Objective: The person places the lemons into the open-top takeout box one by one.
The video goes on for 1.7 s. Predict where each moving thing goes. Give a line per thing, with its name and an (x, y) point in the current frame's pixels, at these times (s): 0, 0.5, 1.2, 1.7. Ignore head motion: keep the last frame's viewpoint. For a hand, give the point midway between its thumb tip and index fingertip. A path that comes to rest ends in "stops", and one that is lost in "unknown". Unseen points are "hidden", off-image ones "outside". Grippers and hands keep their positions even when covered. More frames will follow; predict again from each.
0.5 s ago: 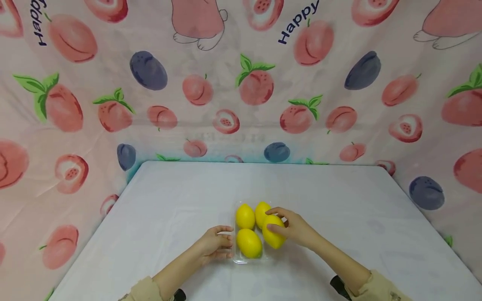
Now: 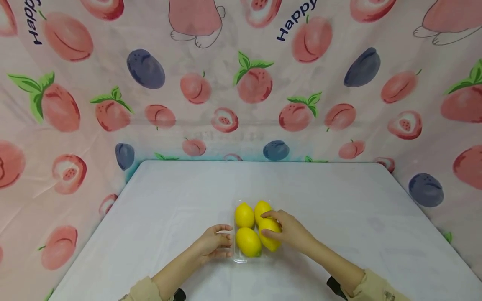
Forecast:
right hand: (263, 225) (264, 234) (265, 245) (264, 246)

